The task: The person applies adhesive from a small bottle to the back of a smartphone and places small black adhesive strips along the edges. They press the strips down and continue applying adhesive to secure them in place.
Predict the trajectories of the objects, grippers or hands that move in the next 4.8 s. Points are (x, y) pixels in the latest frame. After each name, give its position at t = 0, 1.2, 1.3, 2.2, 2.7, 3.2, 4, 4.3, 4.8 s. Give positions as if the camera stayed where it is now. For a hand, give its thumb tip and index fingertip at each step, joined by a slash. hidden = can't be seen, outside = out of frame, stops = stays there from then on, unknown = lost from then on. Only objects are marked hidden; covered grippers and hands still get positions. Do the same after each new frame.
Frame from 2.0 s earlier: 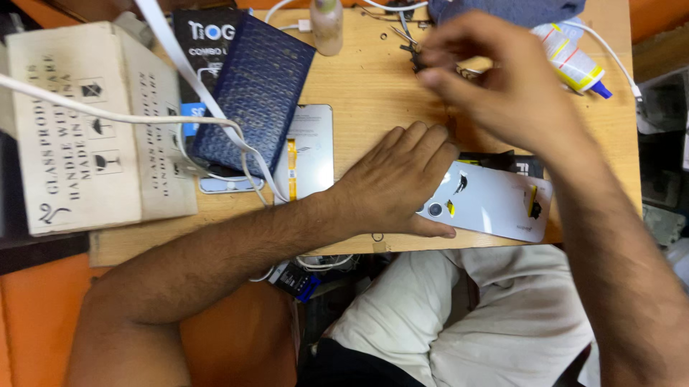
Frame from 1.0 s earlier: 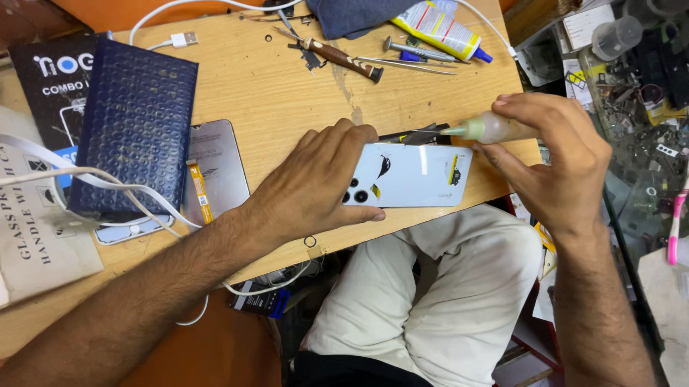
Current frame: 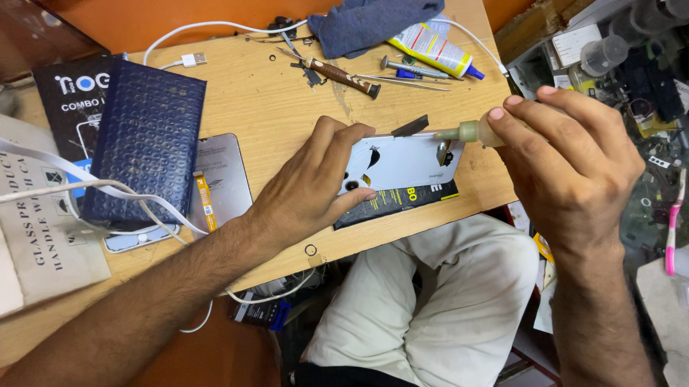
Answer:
light blue smartphone: (401, 162) (401, 153) (401, 151) (401, 156) (400, 155) (387, 161) (380, 165) (386, 167) (386, 168)
small needle-tip squeeze bottle: (490, 130) (516, 133) (516, 131) (531, 112) (474, 85) (462, 84) stops
small thin black strip: (410, 127) (402, 116) (401, 114) (402, 119) (403, 119) (389, 128) (385, 136) (390, 134) (433, 141)
left hand: (370, 196)/(366, 132) (367, 189)/(365, 120) (368, 188)/(365, 116) (365, 192)/(364, 123) (365, 190)/(364, 121) (353, 192)/(358, 129) (375, 192)/(376, 146) (382, 191)/(385, 138) (378, 187)/(379, 146)
right hand: (496, 120)/(498, 112) (512, 134)/(525, 109) (512, 135)/(522, 112) (508, 124)/(546, 86) (463, 101)/(509, 63) (396, 136)/(391, 121) (393, 142)/(389, 135) (396, 141)/(393, 136) (434, 149)/(437, 128)

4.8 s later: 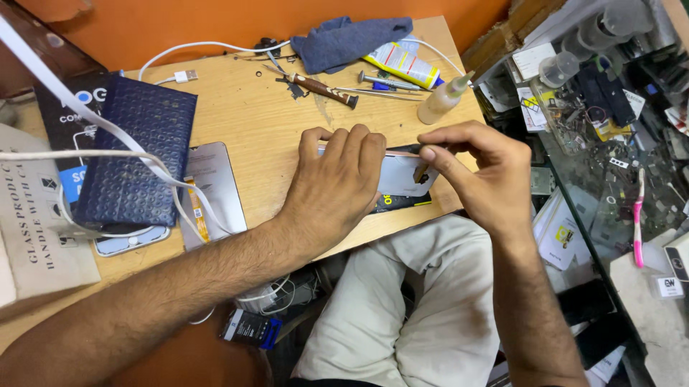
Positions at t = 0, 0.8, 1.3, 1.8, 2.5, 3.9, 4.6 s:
small thin black strip: (422, 146) (421, 160) (422, 161) (420, 160) (411, 152) (435, 143) (451, 154)
left hand: (372, 190)/(372, 151) (366, 173)/(373, 149) (369, 164)/(374, 147) (368, 168)/(373, 146) (366, 166)/(375, 150) (372, 197)/(379, 154) (374, 202)/(382, 158)
right hand: (424, 152)/(426, 133) (427, 168)/(424, 167) (420, 170)/(417, 168) (417, 169)/(416, 169) (427, 160)/(416, 146) (447, 148)/(448, 134) (399, 198)/(411, 178)

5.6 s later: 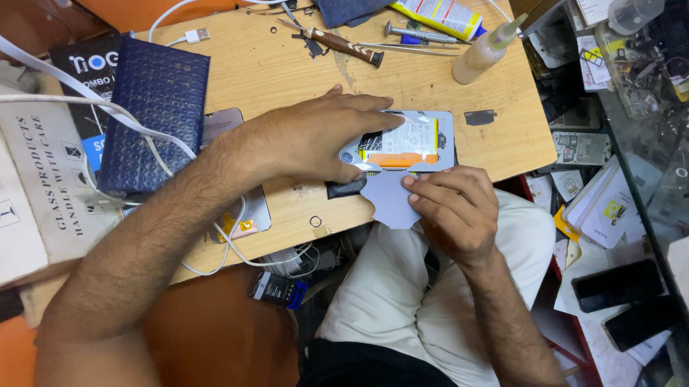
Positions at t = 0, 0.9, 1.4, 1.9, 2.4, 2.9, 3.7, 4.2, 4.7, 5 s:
small thin black strip: (480, 117) (480, 117) (480, 117) (480, 117) (480, 117) (480, 117) (480, 117) (467, 129) (419, 119) (417, 118)
jagged grey-blue back panel piece: (394, 199) (406, 149) (407, 146) (408, 146) (425, 129) (436, 86) (269, 90) stops
left hand: (352, 179)/(398, 117) (354, 177)/(398, 121) (355, 173)/(399, 121) (354, 174)/(398, 120) (354, 174)/(392, 126) (355, 157)/(383, 111) (349, 197)/(334, 149) (370, 191)/(380, 114) (369, 186)/(393, 108) (372, 184)/(393, 111)
right hand: (412, 194)/(416, 199) (402, 164)/(412, 154) (403, 160)/(412, 150) (402, 157)/(413, 151) (422, 145)/(428, 127) (432, 101)/(441, 81) (433, 98)/(436, 86) (471, 134)/(483, 122) (431, 126)/(432, 109) (428, 120)/(429, 103)

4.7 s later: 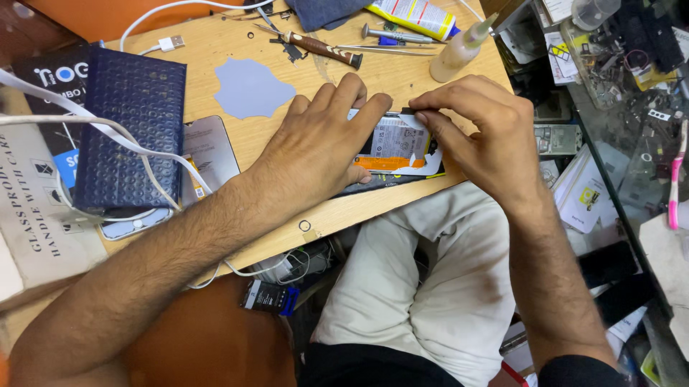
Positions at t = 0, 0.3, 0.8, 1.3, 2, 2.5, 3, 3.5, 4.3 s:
light blue smartphone: (384, 143) (385, 142) (397, 145) (391, 146) (389, 149) (395, 142) (387, 134) (374, 130) (375, 129)
small needle-tip squeeze bottle: (458, 54) (458, 54) (458, 54) (458, 54) (458, 54) (458, 54) (458, 54) (458, 54) (512, 104)
small thin black strip: (410, 111) (408, 110) (410, 117) (398, 114) (458, 106) stops
left hand: (361, 180)/(383, 101) (364, 178)/(384, 103) (370, 177)/(394, 98) (398, 138)/(398, 99) (387, 124)/(382, 109) (385, 121)/(387, 102) (382, 118)/(384, 96) (397, 153)/(386, 106) (401, 149)/(388, 102)
right hand: (421, 117)/(422, 99) (418, 112)/(419, 94) (422, 118)/(417, 108) (414, 113)/(403, 109) (464, 101)/(465, 93) (427, 140)/(439, 112) (421, 128)/(430, 106) (449, 110)/(451, 89) (504, 123)/(527, 94)

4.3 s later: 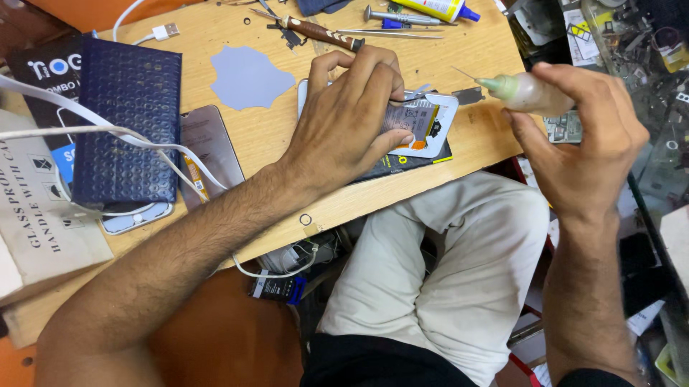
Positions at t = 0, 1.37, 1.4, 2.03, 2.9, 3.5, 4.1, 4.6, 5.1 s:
light blue smartphone: (380, 120) (367, 160) (366, 161) (363, 159) (364, 159) stops
small needle-tip squeeze bottle: (531, 95) (467, 178) (464, 178) (453, 178) (458, 183) (482, 47) (471, 38) stops
left hand: (407, 140)/(394, 91) (391, 140)/(362, 117) (391, 140)/(362, 116) (390, 140)/(363, 113) (388, 139)/(365, 112) (389, 137)/(366, 113) (389, 139)/(366, 109) stops
right hand: (519, 112)/(546, 80) (451, 188)/(466, 155) (448, 187)/(463, 153) (439, 186)/(455, 152) (443, 188)/(466, 160) (484, 53)/(519, 15) (417, 103)/(412, 96) (417, 101)/(411, 100) (420, 109)/(408, 108)

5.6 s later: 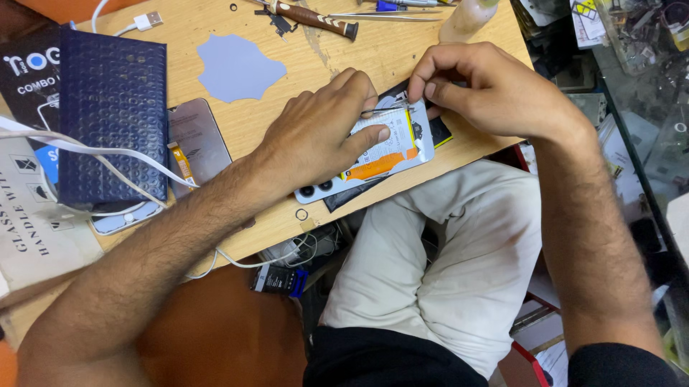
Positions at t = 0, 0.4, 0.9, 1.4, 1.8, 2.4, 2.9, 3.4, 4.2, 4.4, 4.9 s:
light blue smartphone: (364, 151) (365, 149) (365, 149) (371, 138) (355, 139) (343, 137) (348, 133) stops
small needle-tip squeeze bottle: (467, 19) (467, 19) (467, 19) (467, 19) (467, 19) (459, 9) (515, 55) (497, 50) (495, 49) stops
left hand: (384, 133)/(360, 104) (384, 134)/(358, 105) (383, 136)/(359, 106) (386, 113)/(371, 88) (394, 123)/(390, 88) (388, 95)/(383, 88) (395, 94)/(395, 87) (397, 97)/(394, 91) (401, 93)/(397, 88) stops
right hand: (424, 93)/(411, 100) (426, 101)/(412, 103) (428, 103)/(415, 104) (429, 122)/(427, 73) (410, 119)/(421, 86) (429, 33)/outside (517, 68)/(516, 32) (528, 62)/(505, 39) (526, 63)/(506, 43) (523, 63)/(507, 44) (516, 61)/(509, 43)

